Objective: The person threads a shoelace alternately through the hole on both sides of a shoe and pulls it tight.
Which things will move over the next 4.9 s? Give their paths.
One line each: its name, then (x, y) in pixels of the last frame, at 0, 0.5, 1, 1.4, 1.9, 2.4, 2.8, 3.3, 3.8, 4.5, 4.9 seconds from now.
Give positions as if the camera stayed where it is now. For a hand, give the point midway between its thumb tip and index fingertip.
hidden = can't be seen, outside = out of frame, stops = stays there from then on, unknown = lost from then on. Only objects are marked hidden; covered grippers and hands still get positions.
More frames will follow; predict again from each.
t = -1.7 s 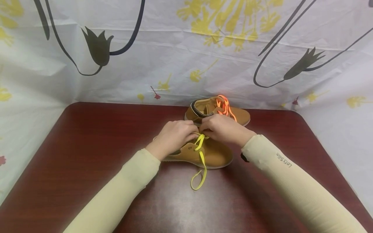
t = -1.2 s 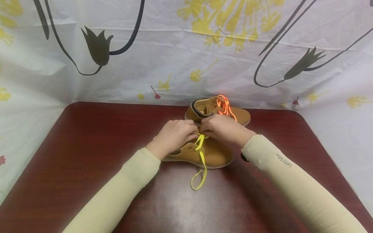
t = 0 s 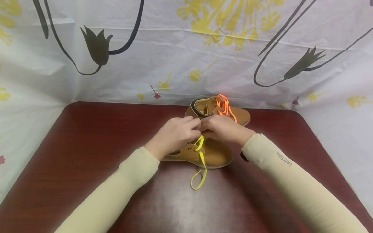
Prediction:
left hand: (200, 133) (199, 134) (199, 133) (201, 134) (196, 135) (181, 135) (163, 128) (142, 127) (125, 121) (123, 155) (138, 180)
right hand: (204, 135) (205, 135) (204, 132) (203, 134) (201, 134) (206, 127) (204, 126) (198, 128) (192, 136) (200, 139) (204, 167)

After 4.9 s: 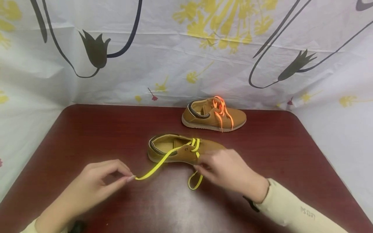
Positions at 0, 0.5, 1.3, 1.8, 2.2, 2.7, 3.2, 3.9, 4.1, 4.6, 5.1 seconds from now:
left hand: (136, 180) (157, 194) (160, 181) (157, 175) (170, 146) (184, 138) (184, 137) (187, 134) stops
right hand: (202, 167) (199, 178) (201, 175) (202, 174) (195, 184) (191, 174) (189, 152) (194, 124) (193, 130) (192, 139) (192, 140)

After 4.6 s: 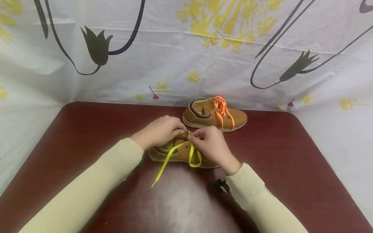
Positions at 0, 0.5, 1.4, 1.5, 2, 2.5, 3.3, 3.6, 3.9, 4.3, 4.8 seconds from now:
yellow shoelace: (191, 148) (190, 148) (189, 148) (189, 148) (190, 147) (191, 146) (190, 140) stops
left hand: (188, 132) (189, 132) (189, 133) (193, 134) (194, 130) (193, 126) (173, 100) (165, 93) (157, 93) (155, 106) (164, 118)
right hand: (193, 139) (193, 140) (192, 136) (191, 136) (193, 134) (195, 138) (196, 139) (197, 138) (197, 139) (199, 134) (204, 132)

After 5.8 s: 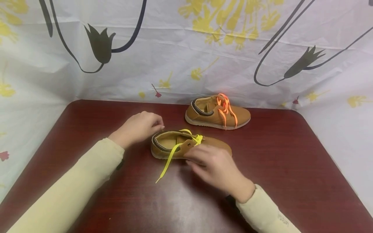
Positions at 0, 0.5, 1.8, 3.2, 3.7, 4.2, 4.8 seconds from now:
yellow shoelace: (194, 138) (192, 138) (193, 139) (186, 132) (194, 138) (196, 140) (196, 142)
left hand: (165, 129) (163, 131) (164, 133) (167, 132) (190, 146) stops
right hand: (190, 159) (172, 170) (173, 166) (195, 151) (195, 133) (197, 136) (195, 137)

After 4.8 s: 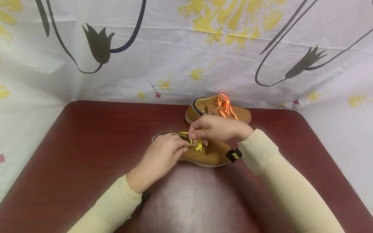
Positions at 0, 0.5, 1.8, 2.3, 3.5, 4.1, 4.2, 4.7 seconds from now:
yellow shoelace: (197, 144) (197, 144) (196, 145) (196, 143) (191, 147) (189, 151) (189, 151) hidden
left hand: (192, 148) (192, 149) (194, 148) (191, 149) (148, 169) (125, 186) (124, 187) unknown
right hand: (197, 139) (196, 139) (196, 143) (193, 135) (199, 144) stops

